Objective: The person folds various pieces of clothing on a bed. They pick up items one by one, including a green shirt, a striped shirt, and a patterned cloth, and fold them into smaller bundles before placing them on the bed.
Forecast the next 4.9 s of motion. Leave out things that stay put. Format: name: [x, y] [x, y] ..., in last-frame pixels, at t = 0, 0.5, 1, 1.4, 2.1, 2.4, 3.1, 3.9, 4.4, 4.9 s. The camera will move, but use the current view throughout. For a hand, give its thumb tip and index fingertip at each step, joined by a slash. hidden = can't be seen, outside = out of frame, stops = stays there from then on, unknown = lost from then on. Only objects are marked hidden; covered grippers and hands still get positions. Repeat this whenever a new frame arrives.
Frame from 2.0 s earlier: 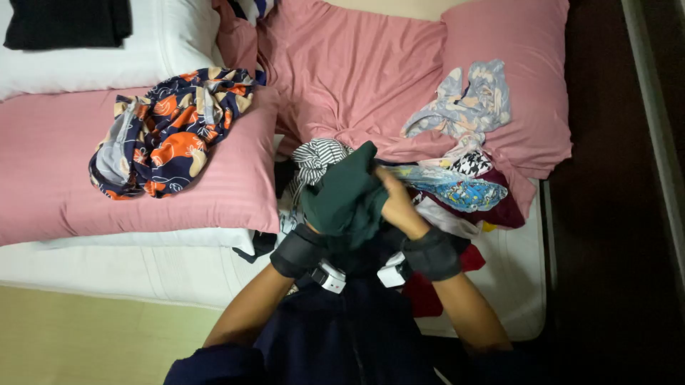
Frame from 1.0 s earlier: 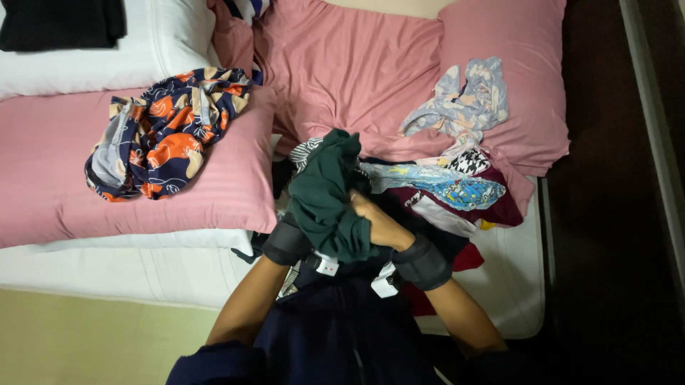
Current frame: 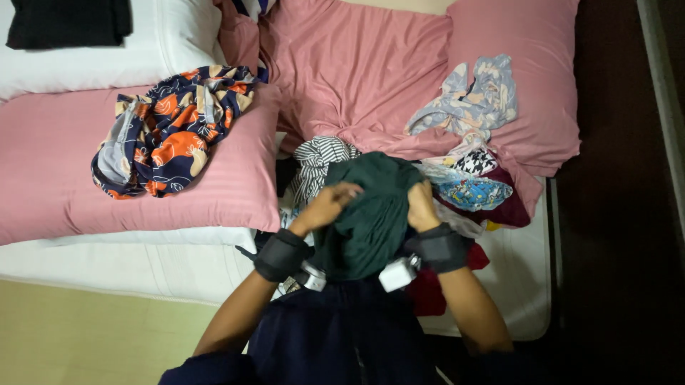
plain dark green shirt: [367, 214] [356, 225] [390, 193] [399, 195] [379, 194] [350, 181] [392, 197] [367, 192] [398, 167] [383, 184]
left hand: [354, 196]/[360, 191] [369, 180]/[365, 153] [360, 181]/[364, 181] [363, 182]/[369, 186] [359, 145]/[390, 155] [304, 128]/[356, 127] [348, 163]/[358, 170] [340, 151]/[377, 156] [371, 148]/[384, 144] [383, 158]/[386, 138]
right hand: [405, 175]/[397, 165] [357, 199]/[359, 172] [439, 150]/[423, 141] [452, 149]/[438, 139] [406, 188]/[417, 143] [382, 207]/[380, 197] [476, 155]/[454, 146] [384, 196]/[378, 194] [446, 161]/[480, 121] [410, 170]/[410, 159]

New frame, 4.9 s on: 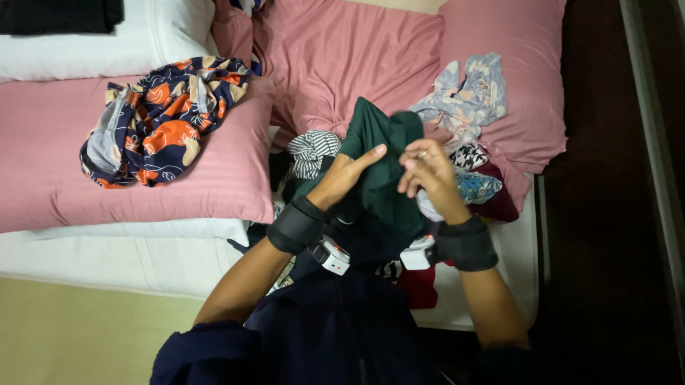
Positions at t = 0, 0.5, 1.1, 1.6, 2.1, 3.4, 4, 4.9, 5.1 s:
plain dark green shirt: [382, 176] [370, 184] [368, 188] [423, 164] [433, 164] [400, 123] [369, 164] [170, 108] [177, 114]
left hand: [382, 150]/[384, 130] [390, 170]/[397, 157] [382, 168]/[397, 166] [356, 195]/[345, 167] [327, 138]/[316, 129] [328, 109]/[337, 50] [368, 152]/[371, 122] [146, 170]/[77, 161] [186, 182]/[168, 181]
right hand: [409, 162]/[409, 151] [398, 161]/[404, 162] [381, 181]/[388, 158] [554, 125]/[541, 125] [604, 142]/[599, 130] [534, 136]/[582, 109] [413, 166]/[410, 162] [357, 183]/[355, 180] [360, 193]/[357, 188]

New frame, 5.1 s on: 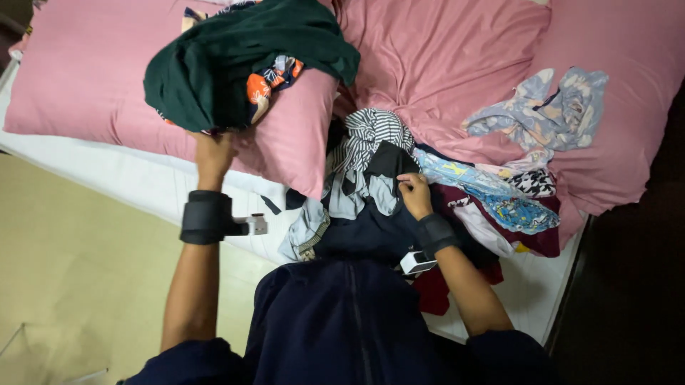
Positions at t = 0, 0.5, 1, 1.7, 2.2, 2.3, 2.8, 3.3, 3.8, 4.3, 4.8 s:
green patterned basketball jersey: hidden hidden hidden [367, 181] [403, 172] [399, 174] [435, 178] [484, 174] [403, 184] [387, 193] [387, 209]
left hand: [230, 129]/[212, 123] [268, 159]/[249, 142] [316, 224]/[315, 218] [360, 179]/[365, 169] [441, 149]/[452, 131] [433, 136]/[448, 112] [407, 131]/[409, 125] [475, 169]/[488, 161] [425, 189]/[432, 170] [391, 179]/[397, 172] [393, 182]/[406, 179]
right hand: [400, 184]/[398, 178] [378, 203]/[377, 189] [409, 189]/[415, 176] [392, 193]/[390, 184] [397, 172]/[397, 163] [404, 175]/[402, 165] [497, 156]/[484, 143] [592, 153]/[565, 131] [422, 180]/[433, 156] [429, 170]/[412, 161] [429, 201]/[451, 162]

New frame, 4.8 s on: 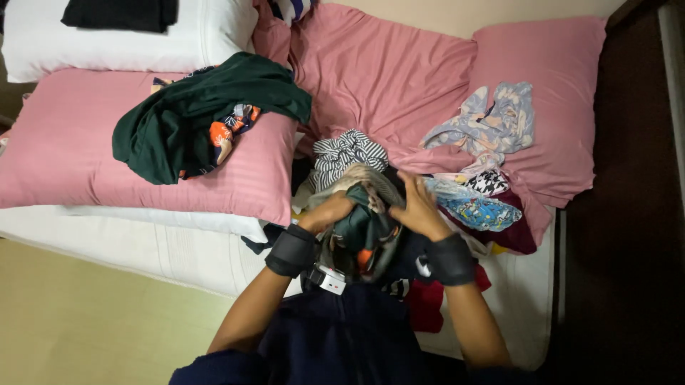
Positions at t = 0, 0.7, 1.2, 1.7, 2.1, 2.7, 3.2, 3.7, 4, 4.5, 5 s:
green patterned basketball jersey: [361, 219] [393, 214] [394, 212] [379, 223] [370, 226] [370, 218] [402, 203] [404, 203] [405, 202] [372, 235] [368, 232]
left hand: [361, 194]/[373, 190] [349, 169]/[340, 151] [375, 175]/[378, 176] [394, 179]/[391, 171] [394, 206]/[397, 203] [357, 176]/[357, 178] [377, 214]/[373, 211] [387, 219]/[382, 208] [375, 224]/[371, 204] [383, 210]/[383, 205] [335, 186]/[341, 183]
right hand: [397, 206]/[408, 169] [428, 214]/[430, 201] [437, 203]/[423, 192] [405, 203]/[399, 202] [366, 214]/[364, 197] [395, 193]/[386, 177] [458, 175]/[456, 160] [457, 184]/[454, 176] [464, 191]/[459, 182] [387, 217]/[404, 182] [401, 199]/[396, 189]

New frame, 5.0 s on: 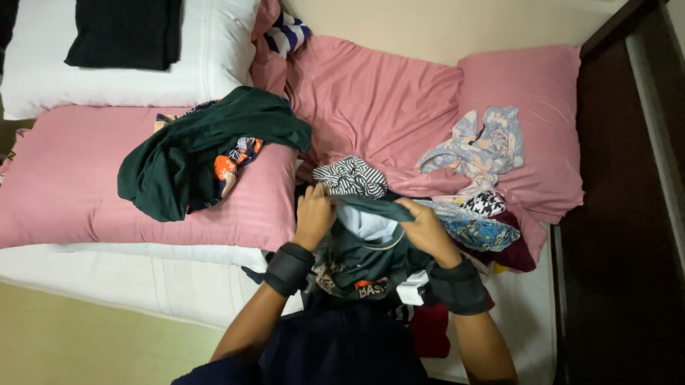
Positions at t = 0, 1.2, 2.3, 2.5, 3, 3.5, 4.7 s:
green patterned basketball jersey: [367, 248] [365, 258] [359, 211] [366, 211] [373, 216] [359, 203] [377, 218]
left hand: [333, 205]/[339, 203] [384, 220]/[388, 241] [343, 182]/[385, 186] [354, 182]/[405, 192] [380, 224]/[386, 221] [317, 167]/[347, 170] [417, 237]/[415, 200]
right hand: [397, 215]/[392, 204] [403, 253]/[400, 216] [388, 212]/[384, 196] [383, 216]/[377, 204] [414, 201]/[411, 191] [483, 193]/[483, 191] [421, 229]/[420, 214]

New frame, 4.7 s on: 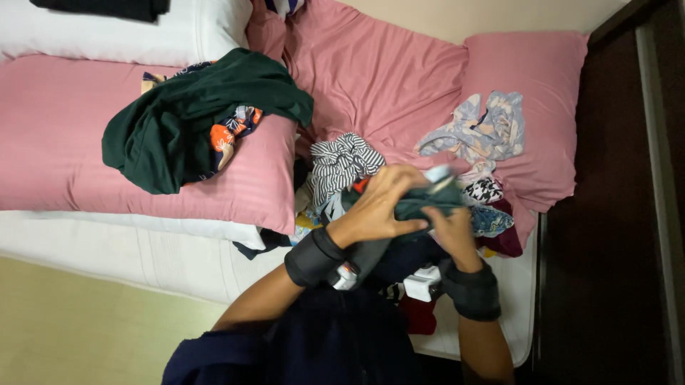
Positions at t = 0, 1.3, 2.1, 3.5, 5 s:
green patterned basketball jersey: [405, 209] [160, 138] [201, 130] stops
maroon and white garment: [497, 240] [497, 240] [497, 240] [453, 212] [381, 187]
left hand: [425, 225]/[426, 186] [134, 166]/[106, 161] [284, 212]/[288, 211] [395, 222]/[387, 172] [284, 196]/[286, 191]
right hand: [422, 214]/[423, 199] [380, 215]/[376, 201] [398, 225]/[399, 214] [463, 183]/[456, 182] [379, 226]/[382, 230]

